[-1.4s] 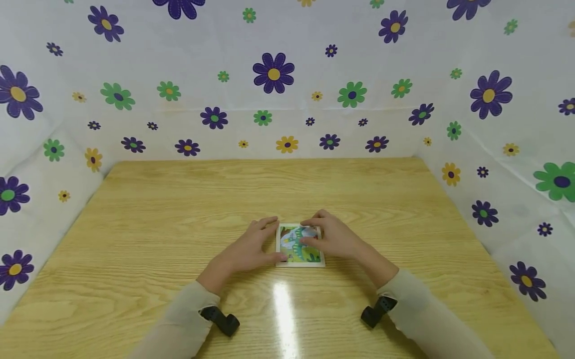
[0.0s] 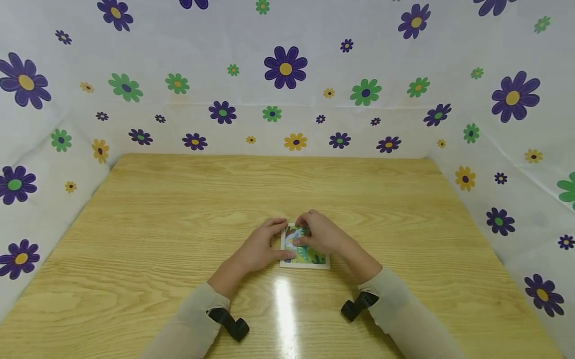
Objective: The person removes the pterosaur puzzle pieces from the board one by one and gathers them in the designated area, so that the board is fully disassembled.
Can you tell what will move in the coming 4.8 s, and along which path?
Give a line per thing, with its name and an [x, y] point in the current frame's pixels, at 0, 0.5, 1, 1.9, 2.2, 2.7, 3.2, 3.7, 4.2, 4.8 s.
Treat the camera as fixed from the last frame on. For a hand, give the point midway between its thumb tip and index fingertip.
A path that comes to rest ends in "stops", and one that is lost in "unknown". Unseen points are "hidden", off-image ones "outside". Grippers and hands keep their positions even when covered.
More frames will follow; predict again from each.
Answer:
puzzle corner piece with brown branch: [291, 231] [291, 233] [291, 232] [293, 230] [296, 232] [313, 228] [328, 228] [334, 228] [333, 228] hidden
right hand: [296, 234] [295, 236] [293, 237] [293, 228] [299, 228] [314, 226] [332, 223] [335, 223] [334, 225] [323, 222]

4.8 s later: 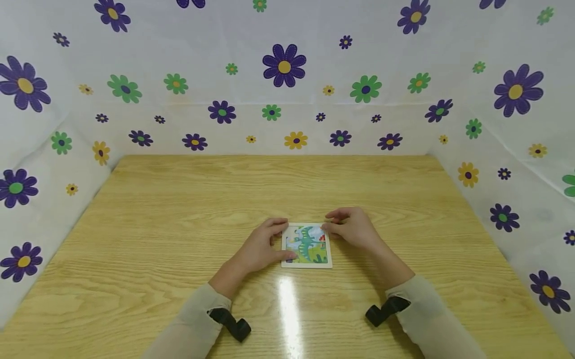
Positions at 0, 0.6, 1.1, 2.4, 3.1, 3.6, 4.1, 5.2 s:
teal and pale blue puzzle edge piece: [306, 231] [306, 231] [306, 231] [306, 231] [306, 231] [305, 231] [307, 230] [339, 224]
right hand: [324, 221] [299, 230] [299, 235] [299, 230] [302, 232] [301, 235] [305, 229] [336, 221]

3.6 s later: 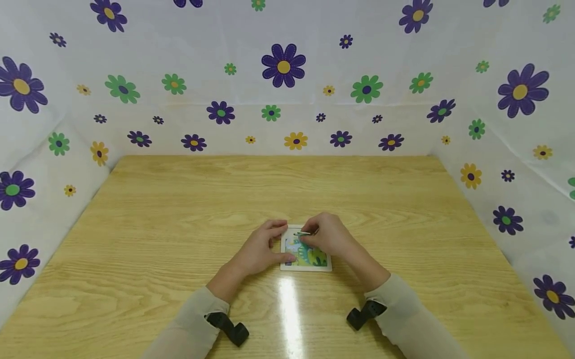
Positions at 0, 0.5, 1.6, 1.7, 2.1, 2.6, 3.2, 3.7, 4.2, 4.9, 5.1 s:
teal and pale blue puzzle edge piece: [305, 233] [307, 233] [339, 226] [342, 226] [354, 225] [356, 227] [354, 228] [356, 228] stops
right hand: [301, 237] [304, 231] [336, 222] [339, 222] [350, 221] [354, 224] [353, 222] [337, 222] [317, 233] [316, 239] [316, 239]

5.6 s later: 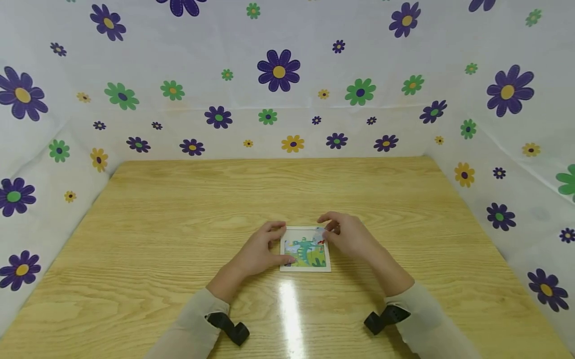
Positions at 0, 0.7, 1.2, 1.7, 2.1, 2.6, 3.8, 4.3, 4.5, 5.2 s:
white and pale blue puzzle corner piece with red spot: [320, 235] [337, 225] [355, 223] [371, 224] [374, 227] [373, 228] hidden [375, 227] stops
right hand: [321, 227] [340, 221] [357, 218] [371, 222] [374, 225] [372, 223] [329, 226] [304, 236] [297, 241] [296, 243]

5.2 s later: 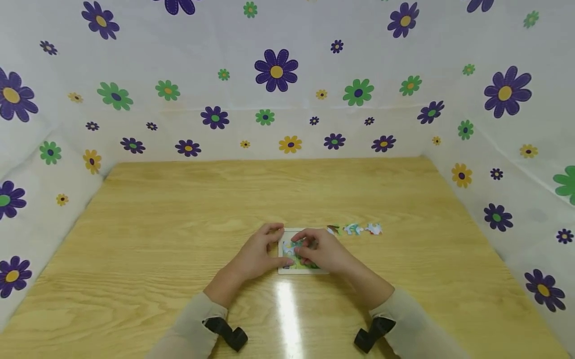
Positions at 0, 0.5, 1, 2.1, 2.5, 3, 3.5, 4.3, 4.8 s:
pale blue puzzle edge piece: [289, 250] [290, 249] [289, 248] [290, 248] [293, 247] [305, 244] [318, 242] [332, 242] [331, 244]
right hand: [294, 245] [294, 245] [294, 244] [295, 244] [297, 242] [311, 240] [323, 239] [336, 238] [334, 240]

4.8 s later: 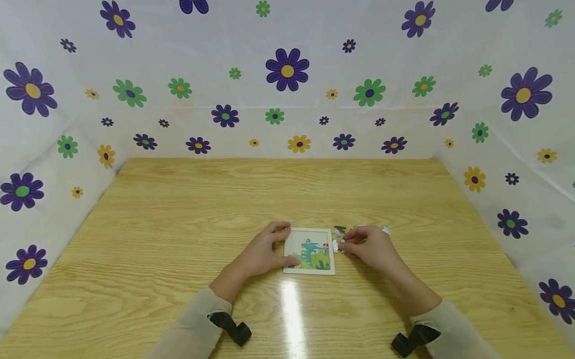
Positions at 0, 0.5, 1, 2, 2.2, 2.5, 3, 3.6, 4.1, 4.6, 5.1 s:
teal puzzle piece with pterosaur body: [309, 249] [309, 249] [309, 249] [309, 249] [309, 249] [307, 249] [310, 247] [319, 245] [334, 243] [348, 243] [361, 243]
right hand: [341, 241] [339, 242] [334, 237] [310, 241] [309, 243] [309, 241] [313, 240] [323, 239] [338, 240] [351, 240] [362, 239]

